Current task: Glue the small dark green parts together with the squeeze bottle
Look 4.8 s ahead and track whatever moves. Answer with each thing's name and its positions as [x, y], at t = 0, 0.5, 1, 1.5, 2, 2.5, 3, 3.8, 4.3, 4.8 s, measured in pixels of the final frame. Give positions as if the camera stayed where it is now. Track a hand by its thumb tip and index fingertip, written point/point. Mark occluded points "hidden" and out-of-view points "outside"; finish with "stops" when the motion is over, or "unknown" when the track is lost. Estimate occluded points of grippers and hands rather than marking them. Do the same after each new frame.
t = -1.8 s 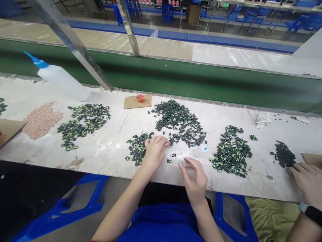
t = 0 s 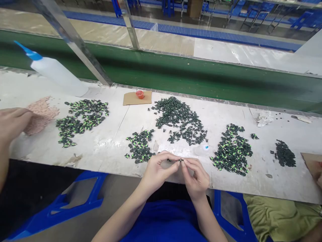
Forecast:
small clear glue bottle with blue tip: [203, 149] [203, 149] [203, 149] [203, 148] [202, 154] [192, 157] [191, 157] [190, 157] [191, 157] [201, 150]
small dark and lime green part: [182, 160] [183, 161] [234, 155] hidden hidden hidden hidden hidden hidden hidden
left hand: [179, 162]/[181, 162] [182, 164]/[184, 165] [167, 154]/[171, 152] [165, 158]/[174, 160] [170, 158]/[171, 154] [168, 155]/[170, 151] [168, 155]/[170, 152] [169, 155]/[170, 152] [169, 155]/[170, 152] [168, 151]/[169, 147]
right hand: [184, 164]/[181, 164] [184, 163]/[187, 158] [230, 157]/[231, 154] [198, 153]/[204, 148] [198, 158]/[198, 152] [189, 157]/[187, 160] [188, 155]/[186, 160] [188, 156]/[186, 161] [189, 155]/[189, 164] [197, 156]/[205, 154]

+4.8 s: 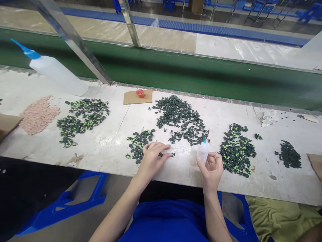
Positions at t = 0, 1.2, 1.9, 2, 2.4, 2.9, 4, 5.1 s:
small dark and lime green part: [173, 155] [173, 155] [178, 157] [179, 157] [180, 159] [181, 160] [183, 165] [183, 164]
left hand: [169, 151]/[170, 148] [174, 157]/[176, 155] [175, 158]/[179, 157] [176, 159]/[180, 158] [177, 161]/[180, 160] [176, 160]/[182, 159] [175, 162]/[183, 165] [176, 161]/[183, 163]
right hand: [198, 157]/[207, 155] [181, 161]/[180, 160] [180, 160]/[178, 160] [181, 160]/[178, 160] [180, 161]/[178, 160] [183, 163]/[180, 163] [182, 166]/[185, 170] [181, 166]/[182, 166]

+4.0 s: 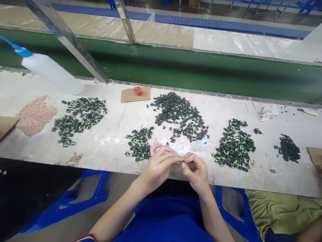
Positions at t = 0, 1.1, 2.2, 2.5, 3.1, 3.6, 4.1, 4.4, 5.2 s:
small clear glue bottle with blue tip: [202, 145] [202, 145] [201, 151] [193, 156] [186, 152] stops
left hand: [175, 159]/[183, 161] [176, 157]/[182, 159] [166, 152]/[168, 151] [165, 152]/[167, 148] [165, 151]/[165, 149] stops
right hand: [182, 162]/[184, 166] [181, 162]/[181, 163] [191, 152]/[199, 150] [188, 156]/[191, 154] [185, 151]/[187, 157] stops

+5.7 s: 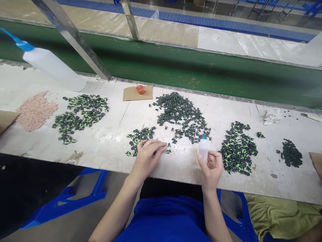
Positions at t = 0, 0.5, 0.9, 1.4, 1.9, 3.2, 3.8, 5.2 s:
small clear glue bottle with blue tip: [203, 149] [201, 148] [201, 148] [201, 148] [201, 148] [201, 148] [201, 148] [194, 155]
small dark and lime green part: [169, 151] [169, 151] [170, 152] [172, 153] [174, 157] [174, 166] [191, 175] hidden
tiny dark green V-shaped part: [169, 145] [169, 145] [170, 148] [171, 152] [174, 157] [174, 167] [191, 176] hidden
left hand: [164, 148]/[167, 147] [165, 143]/[168, 146] [168, 152]/[172, 153] [166, 151]/[171, 152] [170, 158]/[175, 157] [165, 164]/[175, 165] [170, 168]/[174, 167] [165, 151]/[168, 149]
right hand: [198, 155]/[207, 153] [193, 155]/[216, 148] [176, 156]/[173, 155] [174, 154]/[171, 153] [177, 160]/[174, 160] [174, 169]/[178, 164] [193, 177]/[192, 175] [190, 154]/[190, 151]

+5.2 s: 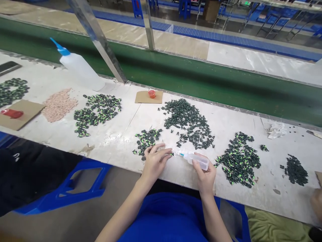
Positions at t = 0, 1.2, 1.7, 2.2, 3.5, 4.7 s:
small clear glue bottle with blue tip: [197, 160] [190, 158] [191, 158] [190, 159] [208, 152] [208, 152]
left hand: [168, 153]/[171, 152] [169, 152]/[171, 152] [169, 152]/[171, 152] [168, 152]/[171, 153] [173, 145]/[178, 149] [173, 156]/[177, 157]
right hand: [193, 159]/[193, 156] [190, 156]/[186, 162] [190, 156]/[187, 162] [190, 156]/[188, 164] [179, 160]/[182, 154] [179, 159]/[176, 158]

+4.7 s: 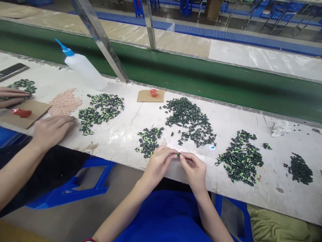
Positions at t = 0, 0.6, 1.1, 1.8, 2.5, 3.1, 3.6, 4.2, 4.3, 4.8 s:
small clear glue bottle with blue tip: [210, 149] [210, 149] [210, 149] [210, 149] [210, 149] [206, 150] [207, 156] [198, 157] [198, 158] [195, 157]
small dark and lime green part: [178, 155] [183, 159] [187, 163] [191, 164] [224, 168] hidden hidden hidden hidden hidden
small dark and lime green part: hidden hidden hidden hidden hidden hidden [173, 135] [176, 153] stops
left hand: [174, 154]/[179, 155] [180, 161]/[182, 159] [186, 166]/[190, 166] [184, 160]/[191, 164] [191, 171]/[196, 159] [161, 130]/[162, 128] [171, 136]/[173, 139] [173, 155]/[174, 150] stops
right hand: [180, 156]/[178, 156] [185, 163]/[182, 163] [188, 167]/[192, 162] [189, 165]/[192, 155] [227, 173]/[224, 167] [199, 152]/[207, 147] [198, 160]/[207, 160] [194, 155]/[197, 156] [194, 156]/[197, 157] [193, 155]/[194, 159]

